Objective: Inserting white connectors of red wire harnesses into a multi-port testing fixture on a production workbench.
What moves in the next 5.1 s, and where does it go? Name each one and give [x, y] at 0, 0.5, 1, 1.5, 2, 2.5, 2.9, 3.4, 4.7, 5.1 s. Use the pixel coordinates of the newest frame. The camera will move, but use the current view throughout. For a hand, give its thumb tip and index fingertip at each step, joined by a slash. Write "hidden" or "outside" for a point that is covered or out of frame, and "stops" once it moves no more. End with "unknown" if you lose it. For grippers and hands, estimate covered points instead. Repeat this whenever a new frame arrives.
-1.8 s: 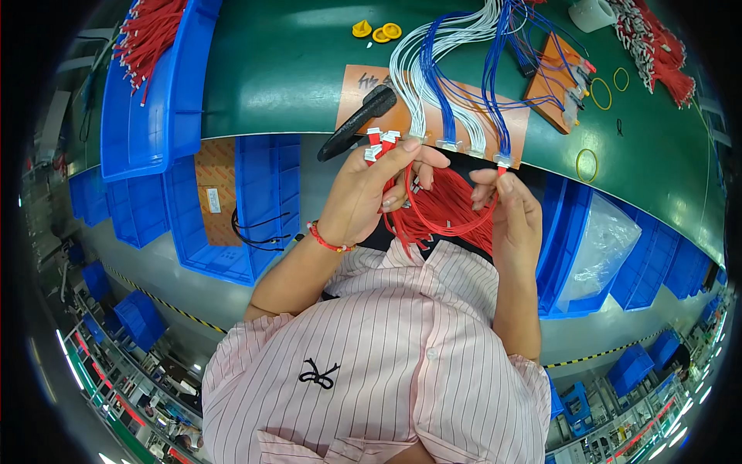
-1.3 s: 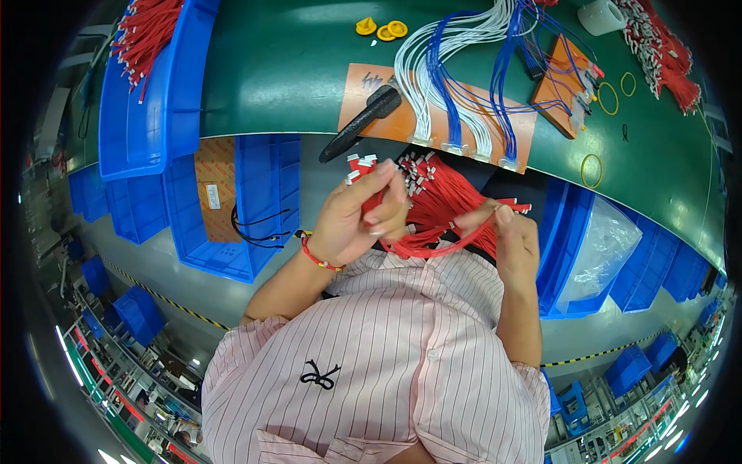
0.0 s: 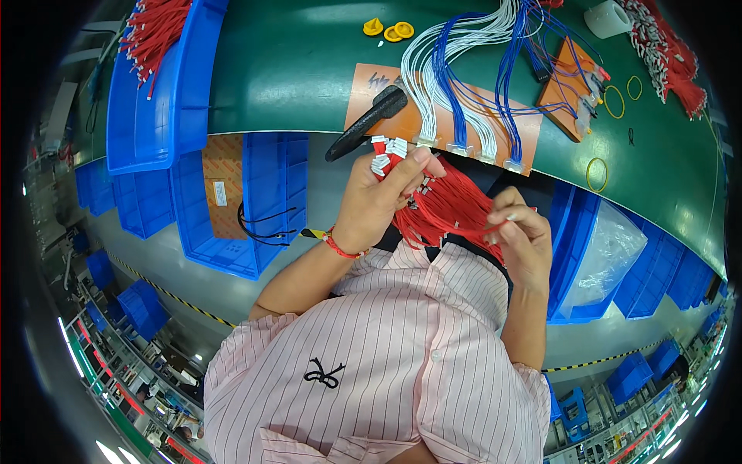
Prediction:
bunch of red wire harnesses with white connectors: [395, 188] [395, 195] [385, 207] [397, 193] [393, 206] [381, 211] [397, 204] [394, 191] [384, 210] [385, 209]
red wire harness with white connectors: [457, 220] [454, 236] [457, 237] [457, 237] [451, 259] hidden hidden hidden hidden hidden
red wire harness with white connectors: hidden hidden hidden hidden hidden [477, 200] [464, 218] [458, 230] [455, 233] [458, 239]
left hand: [423, 150]/[439, 175] [411, 148]/[446, 159] [403, 161]/[437, 167] [414, 146]/[446, 165] [411, 164]/[433, 192] [412, 182]/[434, 176] [428, 173]/[445, 191] [421, 154]/[434, 170] [399, 163]/[436, 169] [399, 163]/[434, 172]
right hand: [506, 225]/[495, 216] [509, 181]/[494, 180] [519, 182]/[498, 179] [521, 191]/[497, 186] [503, 211]/[479, 213] [470, 196]/[473, 194] [492, 229]/[489, 217] [512, 227]/[500, 214] [517, 180]/[494, 179] [522, 181]/[495, 178]

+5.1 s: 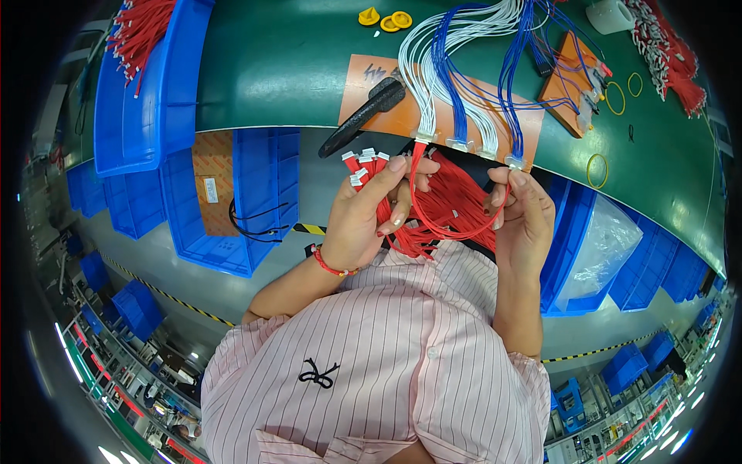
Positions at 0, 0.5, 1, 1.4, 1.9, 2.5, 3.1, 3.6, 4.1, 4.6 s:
bunch of red wire harnesses with white connectors: [381, 205] [394, 189] [391, 199] [375, 209] [404, 210] [391, 188] [387, 194] [386, 198] [397, 188] [377, 201]
red wire harness with white connectors: hidden hidden hidden [471, 203] [464, 218] [454, 215] [453, 225] [451, 231] [453, 232] [440, 245]
left hand: [397, 158]/[432, 167] [415, 137]/[446, 160] [416, 155]/[438, 193] [401, 174]/[424, 182] [432, 175]/[453, 180] [420, 144]/[436, 166] [405, 146]/[442, 154] [401, 149]/[439, 158] [420, 139]/[450, 160] [390, 158]/[408, 194]
right hand: [523, 177]/[495, 173] [520, 185]/[494, 180] [515, 191]/[485, 194] [457, 188]/[463, 183] [466, 223]/[463, 216] [506, 209]/[491, 198] [514, 176]/[493, 172] [522, 177]/[496, 166] [514, 181]/[485, 176] [479, 206]/[467, 209]

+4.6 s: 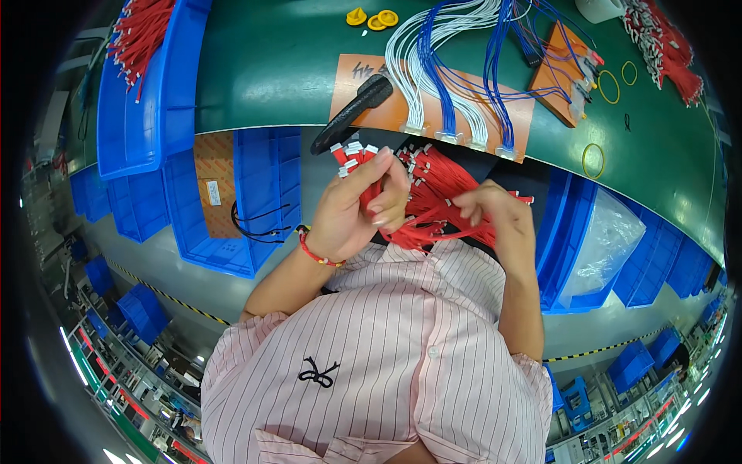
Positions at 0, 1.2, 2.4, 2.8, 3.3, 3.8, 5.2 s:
bunch of red wire harnesses with white connectors: [370, 196] [386, 183] [377, 200] [384, 184] [385, 185] [385, 189] [387, 180]
red wire harness with white connectors: hidden [463, 218] [451, 231] [449, 227] [448, 239] [445, 229] [451, 225]
left hand: [382, 153]/[400, 188] [411, 139]/[429, 165] [394, 153]/[431, 158] [404, 136]/[437, 150] [407, 136]/[429, 169] [404, 146]/[434, 169] [410, 137]/[431, 165]
right hand: [474, 200]/[463, 203] [534, 224]/[521, 212] [519, 164]/[482, 166] [514, 178]/[485, 171] [503, 197]/[476, 198] [503, 169]/[474, 168] [487, 182]/[475, 174]

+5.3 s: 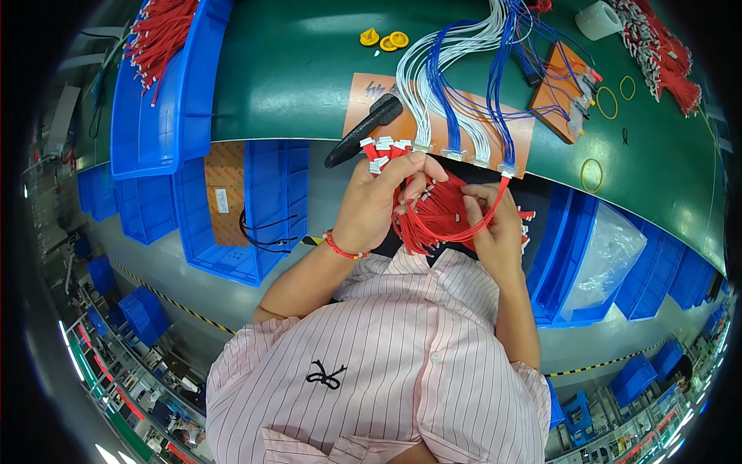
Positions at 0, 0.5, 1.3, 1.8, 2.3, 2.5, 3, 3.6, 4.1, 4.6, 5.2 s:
bunch of red wire harnesses with white connectors: [395, 194] [396, 192] [410, 233] [398, 203] [394, 198] [395, 194] [388, 209] [397, 195] [390, 212] [376, 219] [392, 201]
red wire harness with white connectors: hidden hidden [481, 215] [470, 221] [453, 227] [453, 230] [453, 239] [453, 237] [444, 257] hidden hidden
red wire harness with white connectors: hidden hidden hidden hidden hidden hidden hidden hidden hidden [480, 204] [467, 216]
left hand: [416, 152]/[438, 179] [419, 150]/[444, 171] [443, 215]/[461, 221] [424, 163]/[439, 181] [419, 156]/[434, 172] [414, 153]/[436, 166] [402, 168]/[436, 170] [416, 151]/[443, 169] [410, 169]/[430, 199] [402, 183]/[423, 176] [418, 167]/[436, 180]
right hand: [470, 201]/[471, 192] [475, 199]/[479, 198] [488, 215]/[493, 213] [501, 232]/[496, 223] [496, 216]/[481, 206] [501, 192]/[477, 190] [514, 184]/[484, 187] [507, 197]/[481, 189] [499, 215]/[472, 218] [459, 192]/[463, 190] [496, 226]/[492, 218]

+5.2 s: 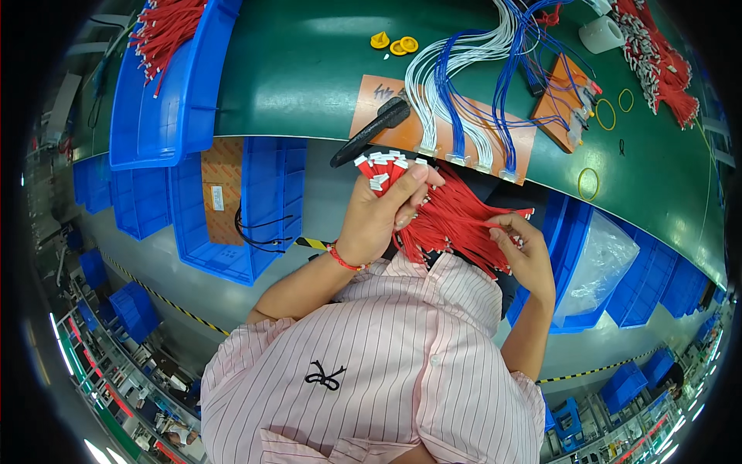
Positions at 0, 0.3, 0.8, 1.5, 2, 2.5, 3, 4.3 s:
bunch of red wire harnesses with white connectors: [394, 203] [393, 197] [394, 190] [384, 214] [397, 197] [385, 213] [388, 221] [394, 197]
red wire harness with white connectors: [466, 220] [465, 225] [450, 235] [457, 249] [455, 248] [442, 264] hidden hidden
red wire harness with white connectors: hidden hidden hidden hidden hidden hidden [481, 209] [450, 236]
left hand: [421, 170]/[437, 184] [422, 162]/[437, 176] [417, 158]/[436, 171] [404, 173]/[435, 176] [420, 156]/[446, 172] [408, 176]/[425, 201] [416, 189]/[433, 185] [416, 160]/[436, 184]
right hand: [493, 232]/[489, 223] [518, 231]/[510, 221] [505, 196]/[477, 191] [515, 187]/[481, 192] [512, 202]/[485, 193] [502, 210]/[471, 219] [467, 196]/[477, 194] [500, 198]/[477, 189]

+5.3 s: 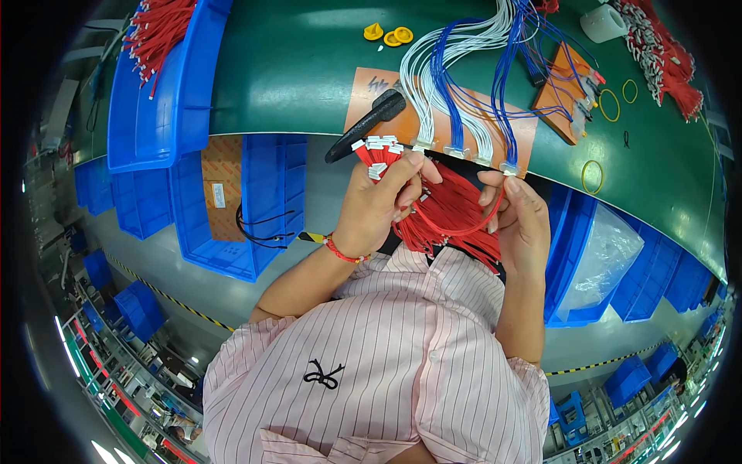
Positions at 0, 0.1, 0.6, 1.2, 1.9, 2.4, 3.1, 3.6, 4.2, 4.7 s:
bunch of red wire harnesses with white connectors: [391, 191] [392, 191] [397, 187] [397, 189] [378, 221] [381, 215] [399, 197] [393, 187] [402, 216] [433, 239]
red wire harness with white connectors: hidden hidden hidden hidden hidden [477, 202] [470, 217] [464, 212] [469, 215] [471, 220]
left hand: [415, 152]/[431, 180] [417, 152]/[434, 180] [415, 149]/[441, 171] [422, 148]/[444, 170] [401, 194]/[429, 188] [412, 189]/[432, 173] [427, 167]/[444, 187] [419, 152]/[437, 172] [433, 193]/[453, 186] [467, 230]/[484, 217]
right hand: [517, 178]/[483, 176] [515, 184]/[484, 180] [514, 199]/[483, 195] [514, 176]/[473, 180] [470, 203]/[474, 203] [465, 194]/[467, 189] [489, 231]/[484, 218] [497, 229]/[495, 213] [534, 235]/[533, 222] [511, 226]/[514, 210]

